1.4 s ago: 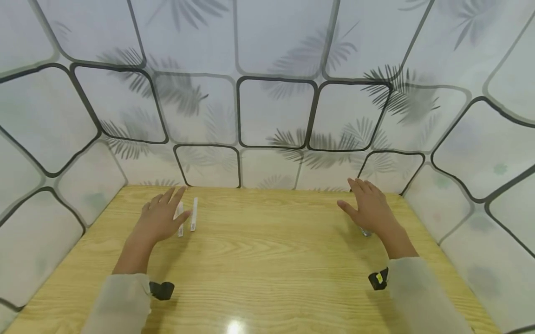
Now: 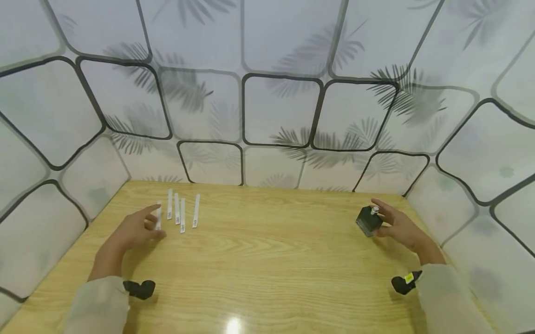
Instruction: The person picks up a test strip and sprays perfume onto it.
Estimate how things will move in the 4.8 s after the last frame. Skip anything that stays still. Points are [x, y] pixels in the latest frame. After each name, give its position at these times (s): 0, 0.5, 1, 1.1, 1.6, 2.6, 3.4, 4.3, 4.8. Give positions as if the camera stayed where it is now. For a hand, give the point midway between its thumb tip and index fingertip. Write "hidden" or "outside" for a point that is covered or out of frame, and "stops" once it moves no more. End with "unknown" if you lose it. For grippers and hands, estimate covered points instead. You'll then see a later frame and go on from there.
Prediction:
dark glass perfume bottle: [369, 220] [369, 219] [367, 220] [367, 220] [365, 221] [361, 217] [350, 202] [330, 203] [317, 205]
white paper test strip: [159, 216] [159, 215] [158, 215] [158, 215] [157, 216] [158, 215] [159, 211] [188, 194] [223, 197]
left hand: [164, 218] [160, 217] [157, 217] [157, 217] [155, 219] [154, 221] [152, 222] [179, 211] [215, 206]
right hand: [372, 216] [370, 217] [365, 219] [365, 219] [364, 220] [360, 213] [347, 197] [325, 198] [314, 200]

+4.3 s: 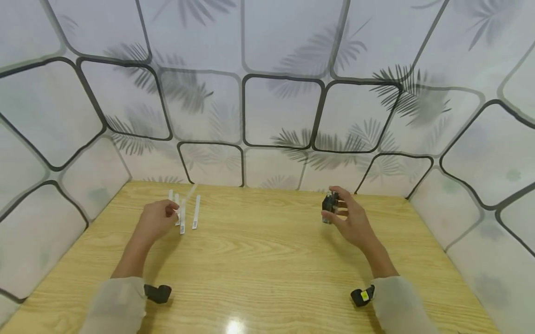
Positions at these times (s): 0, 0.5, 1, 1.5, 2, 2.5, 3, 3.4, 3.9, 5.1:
dark glass perfume bottle: [329, 207] [317, 209] [309, 210] stops
white paper test strip: [187, 196] [222, 198] [255, 199] [274, 199] [285, 199] [287, 201] [287, 202] [285, 200] [286, 201] [275, 199]
left hand: [178, 212] [215, 208] [244, 209] [263, 209] [273, 209] [274, 211] [275, 211] [275, 212] [274, 211] [264, 208]
right hand: [326, 200] [315, 202] [305, 202] [306, 202] [306, 200] [304, 203] stops

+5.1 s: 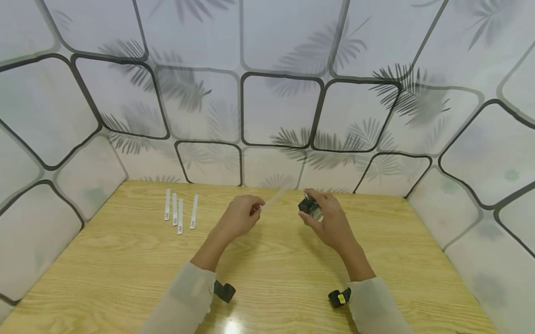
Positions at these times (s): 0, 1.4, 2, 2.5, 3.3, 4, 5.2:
white paper test strip: [273, 199] [234, 204] stops
left hand: [263, 208] [232, 214] [228, 208] [211, 201] [177, 200] [168, 211] [164, 212]

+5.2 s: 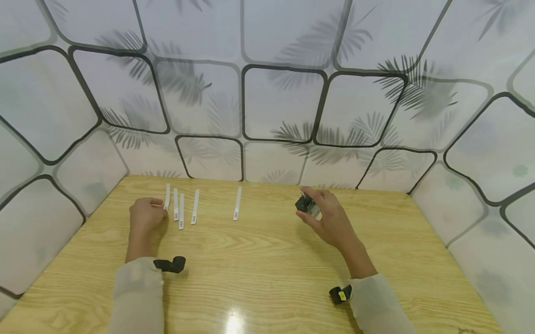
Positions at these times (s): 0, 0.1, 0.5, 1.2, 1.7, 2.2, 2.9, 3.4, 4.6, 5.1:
white paper test strip: [167, 197] [167, 194] [168, 186] [191, 165] [217, 161] [255, 177] [280, 200] stops
left hand: [165, 208] [164, 208] [167, 199] [189, 182] [213, 179] [246, 189] [266, 210] stops

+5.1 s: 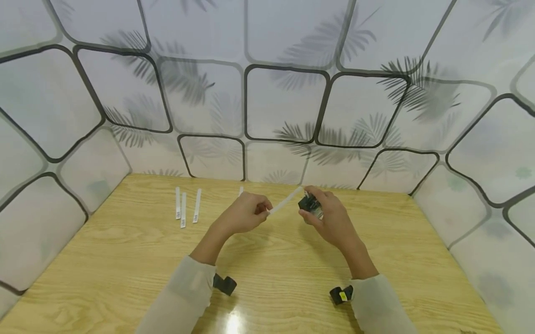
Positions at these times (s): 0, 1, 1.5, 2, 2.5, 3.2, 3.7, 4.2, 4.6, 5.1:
white paper test strip: [285, 200] [241, 189] [234, 193] [232, 197] [232, 200] stops
left hand: [270, 212] [233, 201] [227, 203] [227, 206] [229, 211] [228, 213] [215, 206] [192, 208] [179, 212] [179, 211]

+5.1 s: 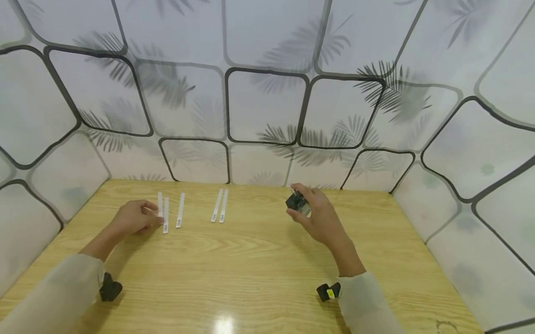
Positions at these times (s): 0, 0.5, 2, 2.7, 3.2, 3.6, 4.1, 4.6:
white paper test strip: [160, 206] [154, 207] [152, 204] [168, 197] [197, 199] [222, 198] [241, 204] [259, 208]
left hand: [161, 215] [150, 215] [148, 213] [165, 205] [194, 207] [216, 210] [235, 216] [252, 221]

